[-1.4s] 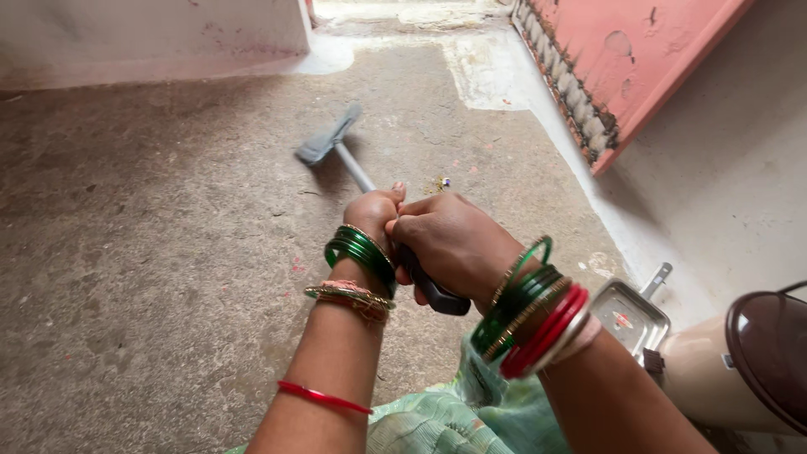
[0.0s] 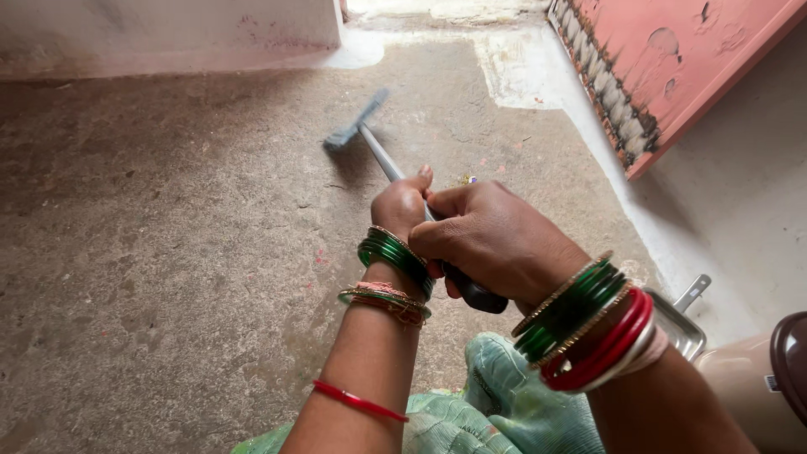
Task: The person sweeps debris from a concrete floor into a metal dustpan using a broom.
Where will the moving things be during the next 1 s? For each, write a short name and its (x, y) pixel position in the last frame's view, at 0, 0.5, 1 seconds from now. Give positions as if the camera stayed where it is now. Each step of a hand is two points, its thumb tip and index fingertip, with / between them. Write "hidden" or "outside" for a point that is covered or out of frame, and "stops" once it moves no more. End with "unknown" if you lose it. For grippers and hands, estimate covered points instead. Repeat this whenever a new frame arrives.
grey broom with black grip: (388, 165) (295, 211) (369, 190)
left hand: (424, 168)/(428, 187) (344, 191)/(348, 207) (413, 190)/(421, 211)
right hand: (409, 241)/(414, 251) (357, 246)/(352, 258) (405, 247)/(404, 263)

